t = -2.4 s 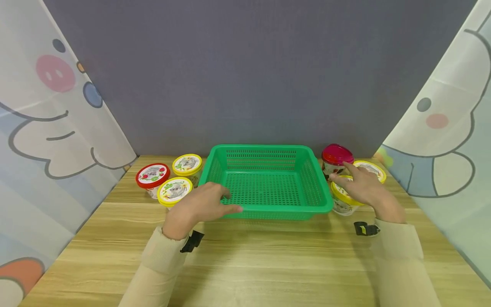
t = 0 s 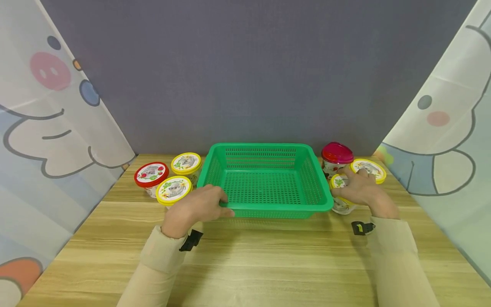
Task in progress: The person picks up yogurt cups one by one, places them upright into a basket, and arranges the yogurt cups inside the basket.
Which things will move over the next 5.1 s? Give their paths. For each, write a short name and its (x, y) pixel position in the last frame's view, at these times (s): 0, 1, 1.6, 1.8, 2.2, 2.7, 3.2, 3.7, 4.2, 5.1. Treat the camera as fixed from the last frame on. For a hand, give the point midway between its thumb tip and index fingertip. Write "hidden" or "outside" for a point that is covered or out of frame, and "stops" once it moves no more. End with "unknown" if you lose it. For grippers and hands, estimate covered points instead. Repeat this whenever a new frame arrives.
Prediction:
yogurt cup with yellow lid: (344, 194) (346, 186) (347, 183) (347, 181) (347, 180) (347, 178) (346, 176) (346, 174) (340, 173) (318, 168)
right hand: (338, 182) (340, 173) (343, 169) (344, 168) (345, 165) (346, 164) (346, 161) (346, 160) (339, 159) (313, 158)

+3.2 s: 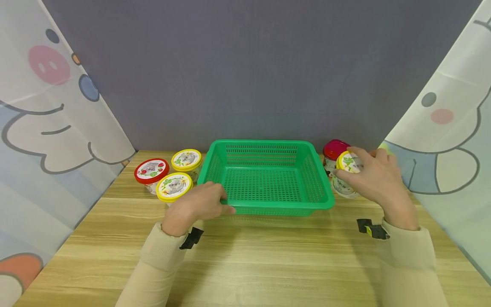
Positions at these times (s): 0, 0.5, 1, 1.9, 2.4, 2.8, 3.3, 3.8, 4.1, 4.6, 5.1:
yogurt cup with yellow lid: (348, 174) (348, 172) (342, 171) (320, 166) (311, 161) (305, 158) (298, 154) (295, 154) (293, 155) (292, 155) (292, 159)
right hand: (348, 159) (348, 158) (341, 157) (315, 156) (306, 151) (299, 149) (292, 146) (287, 148) (285, 148) (284, 147) (282, 152)

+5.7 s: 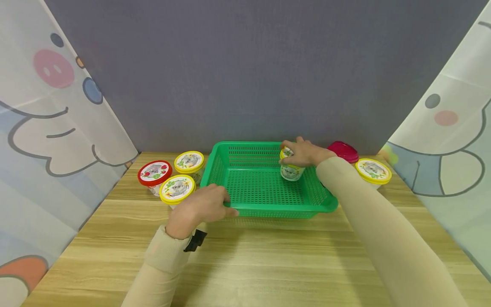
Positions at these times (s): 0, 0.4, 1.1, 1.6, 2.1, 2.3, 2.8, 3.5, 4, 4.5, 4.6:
right hand: (281, 155) (281, 159) (278, 165) (280, 159) unknown

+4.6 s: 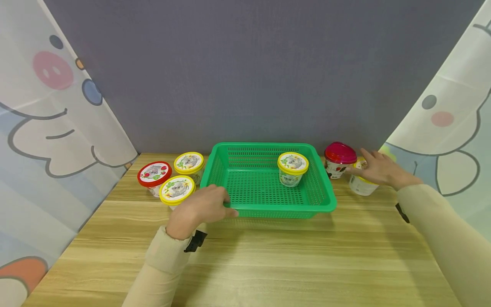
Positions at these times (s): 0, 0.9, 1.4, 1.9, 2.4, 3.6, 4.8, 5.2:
yogurt cup with yellow lid: (367, 177) (367, 179) (367, 180) (368, 182) (368, 183) (365, 185) (355, 173) (352, 170)
right hand: (360, 159) (360, 166) (359, 169) (355, 172) (358, 173) (354, 175) (345, 162) (340, 158)

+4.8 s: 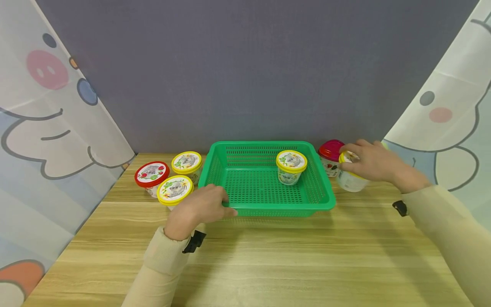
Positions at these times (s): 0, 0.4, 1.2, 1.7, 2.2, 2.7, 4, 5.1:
yogurt cup with yellow lid: (354, 171) (351, 167) (341, 160) (333, 157) (324, 157) (314, 160) (298, 179) (295, 187)
right hand: (344, 159) (339, 156) (331, 147) (320, 144) (311, 145) (301, 150) (285, 173) (282, 185)

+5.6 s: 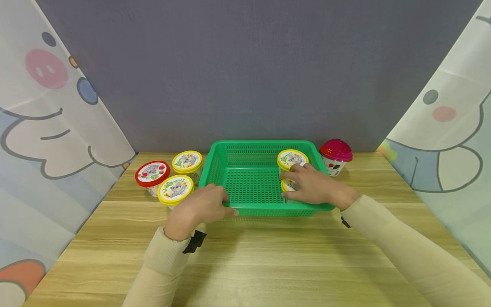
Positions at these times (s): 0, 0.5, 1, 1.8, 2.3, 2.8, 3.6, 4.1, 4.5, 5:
right hand: (282, 189) (282, 191) (282, 192) (284, 187) (286, 175) (291, 167) (303, 153) unknown

